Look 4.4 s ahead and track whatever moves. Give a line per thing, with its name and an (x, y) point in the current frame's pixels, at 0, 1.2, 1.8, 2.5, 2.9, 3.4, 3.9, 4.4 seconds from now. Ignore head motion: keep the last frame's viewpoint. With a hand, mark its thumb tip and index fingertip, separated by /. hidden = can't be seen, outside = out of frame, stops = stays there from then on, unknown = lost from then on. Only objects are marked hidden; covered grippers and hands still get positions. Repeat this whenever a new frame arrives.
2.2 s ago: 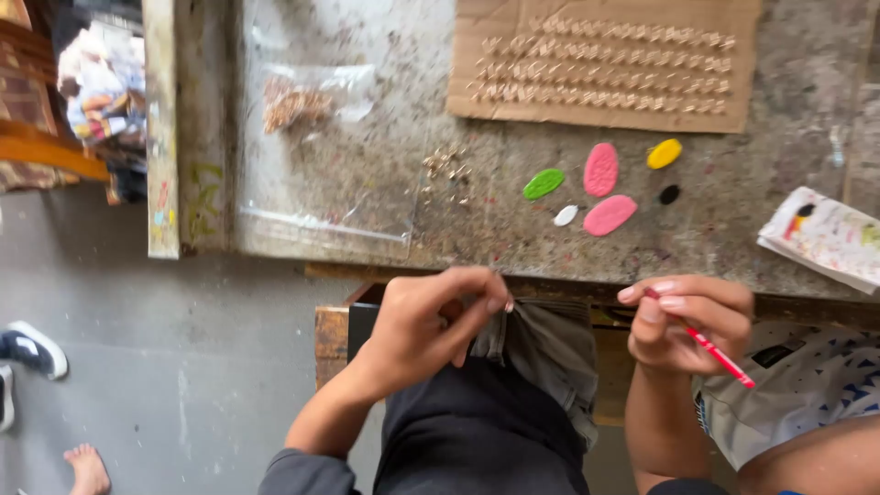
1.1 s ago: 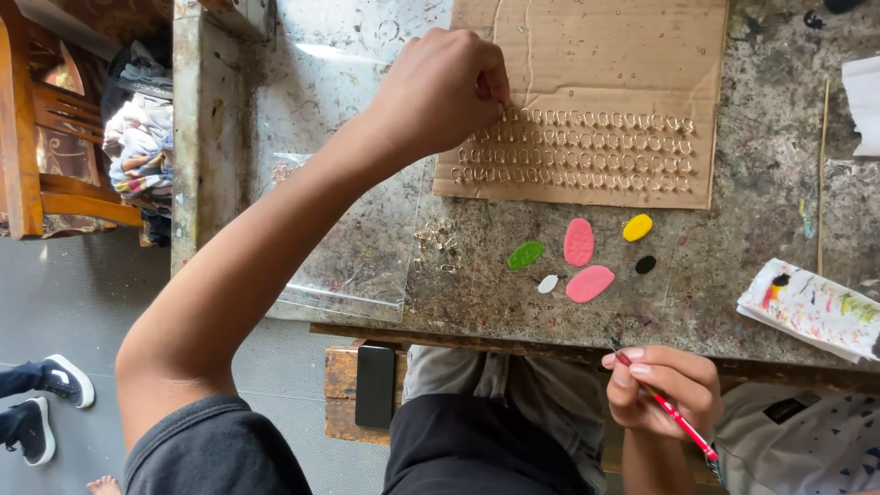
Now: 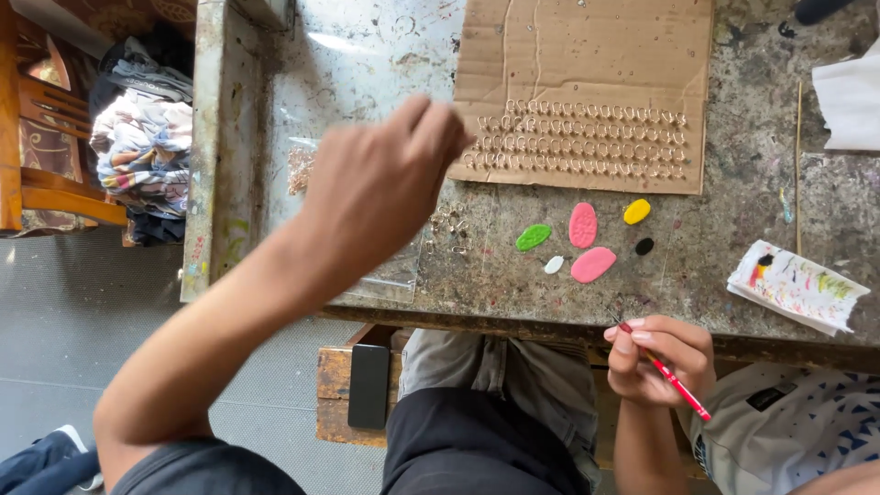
red fine-tipped paintbrush: (663, 370) (798, 369) (741, 371) (644, 262) (639, 261) (650, 277) (542, 330) (539, 333)
small gold earring: hidden hidden (504, 342) (493, 316) (491, 314) (484, 305) stops
left hand: (463, 134)/(442, 146) (504, 381)/(500, 374) (495, 338)/(494, 341) (483, 317)/(483, 316) (482, 312)/(481, 311) (476, 305)/(474, 304) stops
right hand: (631, 333)/(645, 339) (792, 329)/(794, 349) (725, 326)/(748, 339) (615, 229)/(625, 240) (611, 228)/(621, 241) (620, 245)/(640, 254) (501, 311)/(511, 313) (501, 316)/(509, 315)

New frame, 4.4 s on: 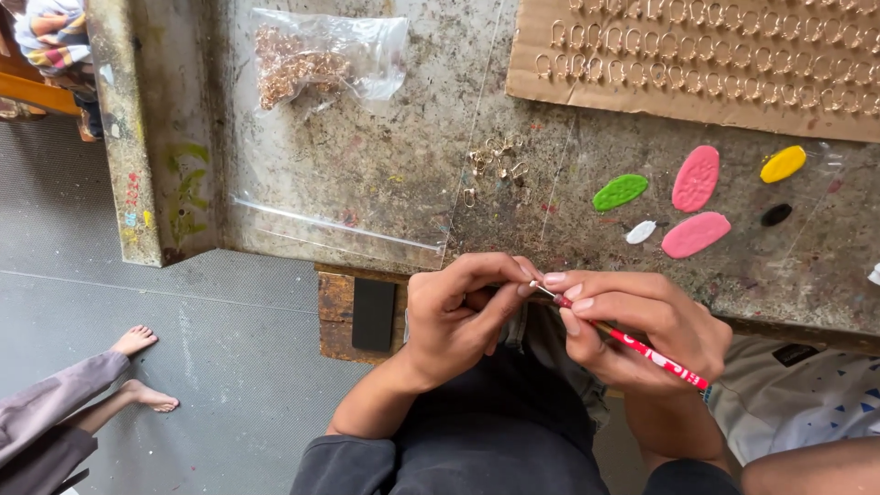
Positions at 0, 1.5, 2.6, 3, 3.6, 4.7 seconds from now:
red fine-tipped paintbrush: (623, 338) (621, 337) (621, 337) (622, 335) (622, 334) (617, 358)
small gold earring: (532, 283) (533, 285) (532, 284) (531, 285) (531, 286) (547, 334)
left hand: (526, 288)/(519, 278) (525, 288)/(521, 279) (525, 287)/(520, 278) (525, 287)/(520, 278) (525, 288)/(521, 279) (547, 333)/(540, 328)
right hand: (566, 305)/(579, 307) (568, 301)/(578, 310) (563, 304)/(576, 310) (567, 302)/(578, 308) (566, 301)/(578, 309) (564, 322)/(562, 325)

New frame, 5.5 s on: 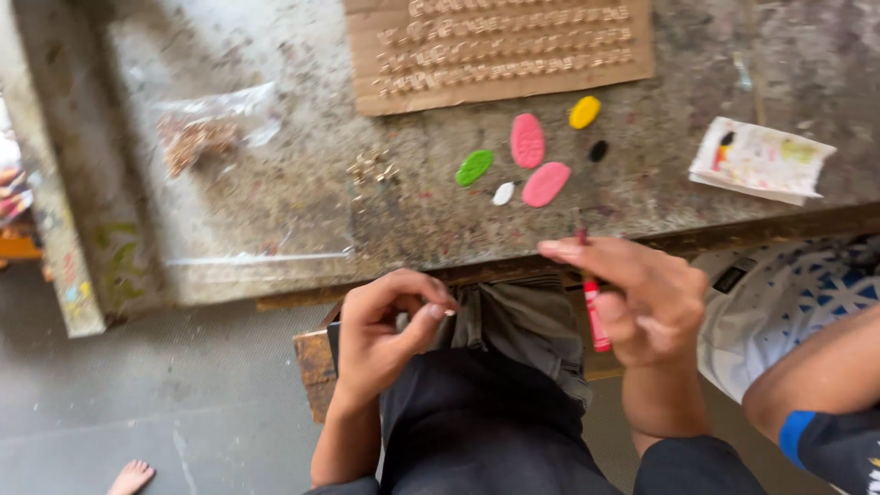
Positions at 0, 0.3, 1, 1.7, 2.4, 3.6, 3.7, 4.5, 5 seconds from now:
red fine-tipped paintbrush: (591, 292) (787, 239) (751, 230) (683, 156) (678, 156) (498, 288) stops
small gold earring: (450, 312) (449, 292) (433, 283) (429, 276) (432, 270) (425, 276) stops
left hand: (446, 305)/(444, 298) (438, 282)/(438, 293) (423, 271)/(425, 280) (421, 267)/(421, 271) (424, 259)/(426, 265) (415, 269)/(420, 267) stops
right hand: (605, 302)/(562, 257) (769, 208)/(777, 213) (779, 230)/(766, 216) (637, 140)/(649, 145) (634, 137)/(644, 143) (448, 280)/(458, 280) stops

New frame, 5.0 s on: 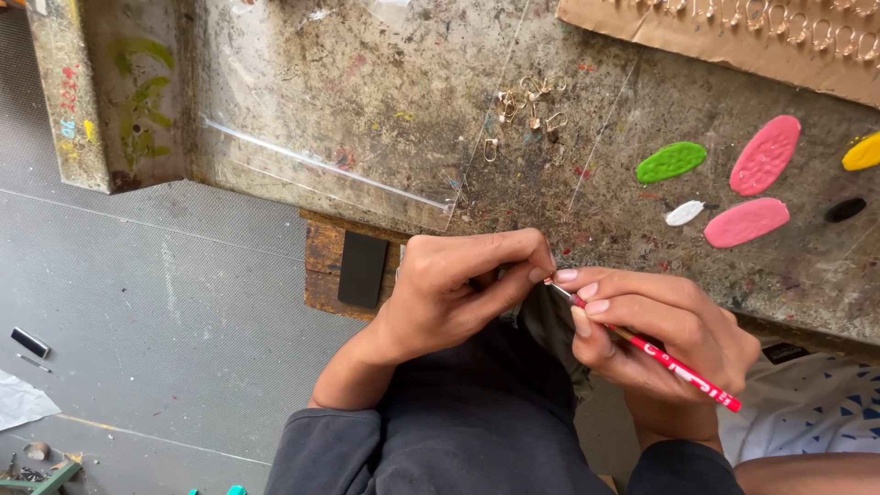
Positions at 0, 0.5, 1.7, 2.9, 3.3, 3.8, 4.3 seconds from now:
red fine-tipped paintbrush: (646, 348) (667, 354) outside (642, 348) stops
right hand: (580, 304)/(595, 313) (599, 321)/(624, 320) outside (579, 310)/(593, 312) stops

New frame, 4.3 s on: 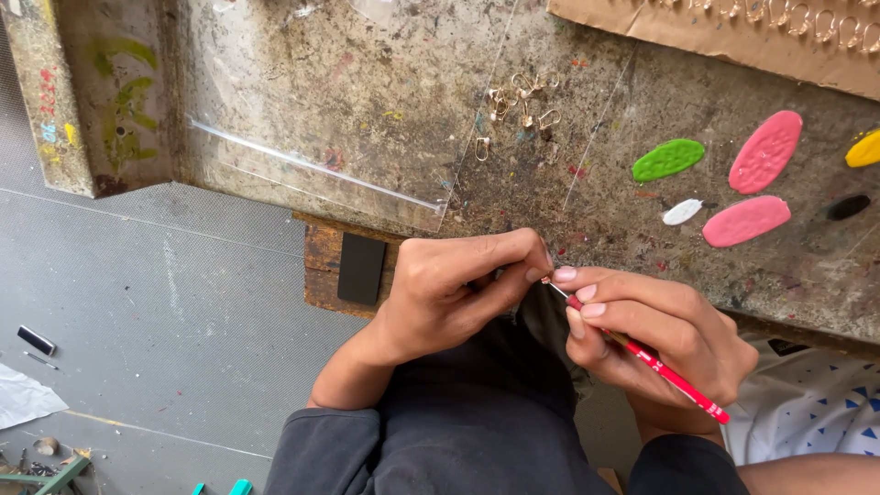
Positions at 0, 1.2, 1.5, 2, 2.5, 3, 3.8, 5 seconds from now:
red fine-tipped paintbrush: (638, 353) (638, 354) (637, 354) (638, 353) (643, 357) (725, 397) outside outside
small gold earring: (546, 281) (546, 280) (546, 281) (546, 281) (544, 281) (550, 290) (551, 305) (554, 280)
left hand: (533, 268)/(544, 264) (532, 269)/(541, 266) (531, 269)/(542, 265) (532, 269)/(543, 265) (531, 270)/(541, 264) (538, 273)/(542, 286) (546, 285)/(539, 295) (540, 264)/(538, 273)
right hand: (574, 311)/(591, 315) (572, 314)/(591, 315) (573, 316)/(592, 317) (572, 317)/(591, 318) (577, 319)/(599, 322) (683, 329)/(695, 350) outside outside

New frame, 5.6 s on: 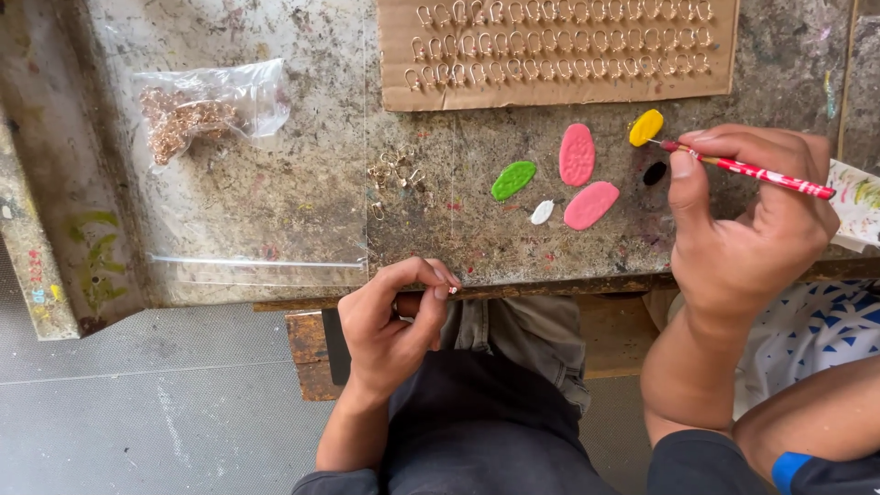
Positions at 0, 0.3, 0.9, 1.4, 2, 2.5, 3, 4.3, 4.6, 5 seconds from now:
red fine-tipped paintbrush: (743, 168) (757, 187) (527, 323) (520, 324) stops
right hand: (687, 137)/(701, 147) (701, 158)/(724, 162) (475, 302)/(485, 309) (472, 304)/(485, 306) (473, 310)/(483, 305) stops

